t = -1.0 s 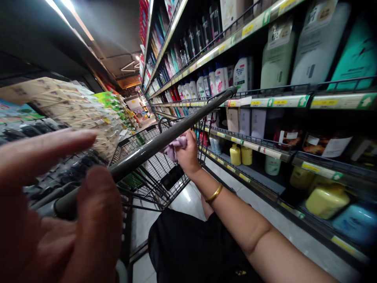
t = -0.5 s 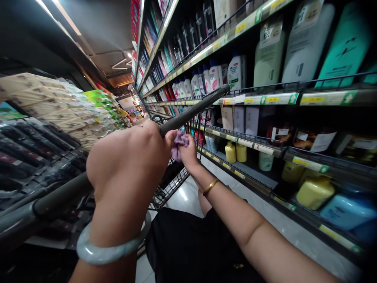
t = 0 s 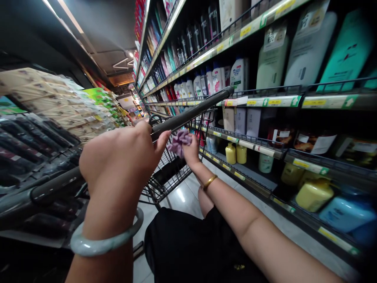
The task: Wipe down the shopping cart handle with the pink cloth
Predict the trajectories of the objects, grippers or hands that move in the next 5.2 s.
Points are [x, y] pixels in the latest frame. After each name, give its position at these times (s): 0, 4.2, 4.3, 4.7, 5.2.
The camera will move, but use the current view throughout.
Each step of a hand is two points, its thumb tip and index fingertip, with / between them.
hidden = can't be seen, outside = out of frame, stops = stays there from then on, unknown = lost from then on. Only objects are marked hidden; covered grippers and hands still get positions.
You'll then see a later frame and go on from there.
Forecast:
black wire shopping cart: [162, 165] [170, 148] [170, 148] [165, 141] [159, 137]
pink cloth: [179, 142] hidden [184, 165] [187, 155] [206, 110]
left hand: [167, 135]/[146, 144] [173, 129]/[152, 141] stops

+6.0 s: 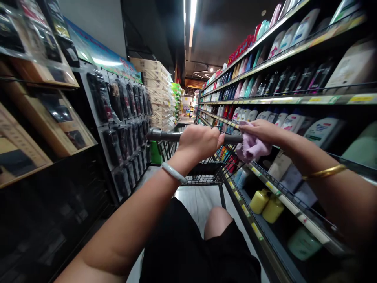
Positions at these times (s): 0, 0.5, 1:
pink cloth: [252, 146] [230, 141] [227, 137]
left hand: [223, 134]/[211, 139] [197, 124]/[190, 130] [188, 121]/[182, 127]
right hand: [238, 126]/[248, 137] [216, 122]/[224, 134] [215, 131]/[219, 129]

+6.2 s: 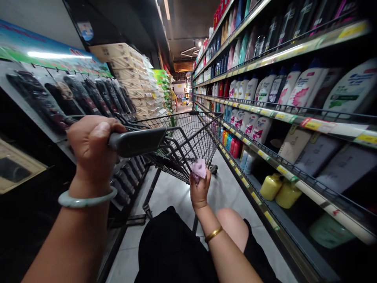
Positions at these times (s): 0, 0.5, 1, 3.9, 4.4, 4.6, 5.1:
black wire shopping cart: [174, 148] [158, 154] [142, 165] [187, 139] [185, 141] [185, 141] [184, 145]
pink cloth: [199, 169] [200, 166] [196, 171] hidden [191, 158] [191, 158] [197, 159]
left hand: [109, 128]/[123, 138] [117, 126]/[133, 139] [122, 125]/[131, 143] [204, 130]/[204, 126] unknown
right hand: [191, 175]/[198, 167] [191, 172]/[198, 166] [188, 178]/[196, 170] [191, 153]/[193, 152] [192, 152]/[196, 151] [190, 151]/[193, 151] [198, 155]/[201, 154]

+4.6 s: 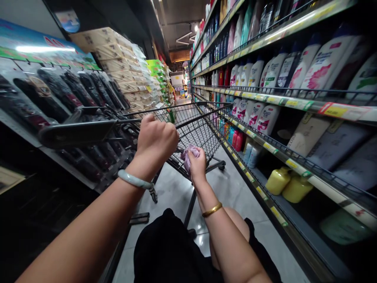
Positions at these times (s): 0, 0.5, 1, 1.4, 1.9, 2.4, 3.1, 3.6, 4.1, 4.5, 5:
black wire shopping cart: [180, 139] [178, 145] [179, 148] [180, 147] [177, 150] [176, 149] [175, 149] [161, 163] [154, 170] [153, 164] [151, 163]
pink cloth: [190, 156] [196, 158] [202, 155] [205, 154] [190, 156] [178, 157] [197, 152] [189, 144] [184, 146] [191, 145] [192, 147]
left hand: [174, 129]/[167, 142] [169, 138]/[160, 153] [158, 144]/[151, 158] [150, 149]/[143, 162] [146, 153]/[139, 168] [145, 153]/[139, 168] [145, 146]/[139, 159] [145, 146]/[142, 158] [148, 147]/[139, 155] [142, 143]/[131, 153] [130, 144]/[126, 151]
right hand: [188, 149]/[192, 148] [198, 153]/[200, 151] [201, 150]/[203, 147] [206, 151]/[204, 147] [180, 162]/[173, 155] [168, 171]/[159, 161] [193, 156]/[183, 150] [169, 140]/[176, 142] [166, 142]/[171, 142] [175, 136]/[181, 140] [178, 153]/[185, 149]

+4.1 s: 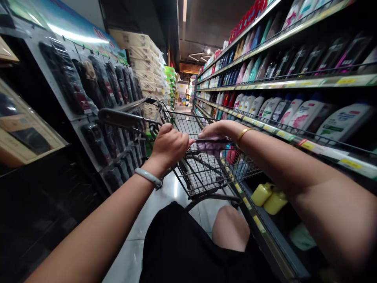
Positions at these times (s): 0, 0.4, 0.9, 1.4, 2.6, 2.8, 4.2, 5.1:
black wire shopping cart: [193, 157] [190, 154] [187, 153] [187, 154] [193, 155] [193, 154] [199, 153] [201, 153]
pink cloth: [211, 145] [214, 146] [215, 148] [237, 156] [212, 163] [211, 166] [198, 176] [221, 175]
left hand: [194, 140]/[182, 145] [187, 136]/[174, 142] [177, 135]/[167, 140] [169, 134]/[159, 140] [195, 138]/[183, 144] [197, 137]/[185, 144] [200, 133]/[187, 141] [198, 132]/[186, 139]
right hand: [197, 140]/[202, 141] [203, 137]/[206, 141] [204, 150]/[208, 149] [222, 154]/[225, 153] [201, 172]/[197, 171] [202, 176]/[198, 175] [190, 182]/[185, 177] [218, 178]/[216, 175]

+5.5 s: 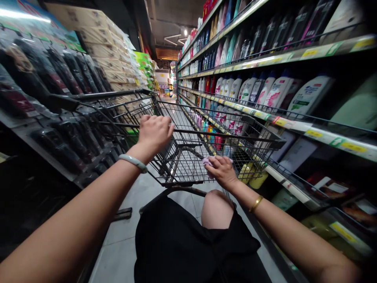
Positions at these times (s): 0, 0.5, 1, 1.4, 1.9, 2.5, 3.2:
black wire shopping cart: [183, 144] [175, 143] [176, 142] [179, 142] [179, 140] [177, 142] [177, 139]
pink cloth: [209, 163] [212, 163] [221, 158] [229, 151] [233, 152] [219, 158] [204, 161]
left hand: [175, 124]/[170, 125] [211, 134]/[205, 134] [211, 134]/[205, 134] [209, 132]/[202, 135] [197, 129]/[191, 133] [191, 129]/[181, 133] [216, 131]/[208, 135]
right hand: [207, 167]/[205, 165] [210, 169]/[207, 167] [219, 164]/[215, 163] [226, 155]/[225, 153] [232, 157]/[230, 155] [217, 163]/[214, 159] [200, 171]/[196, 165]

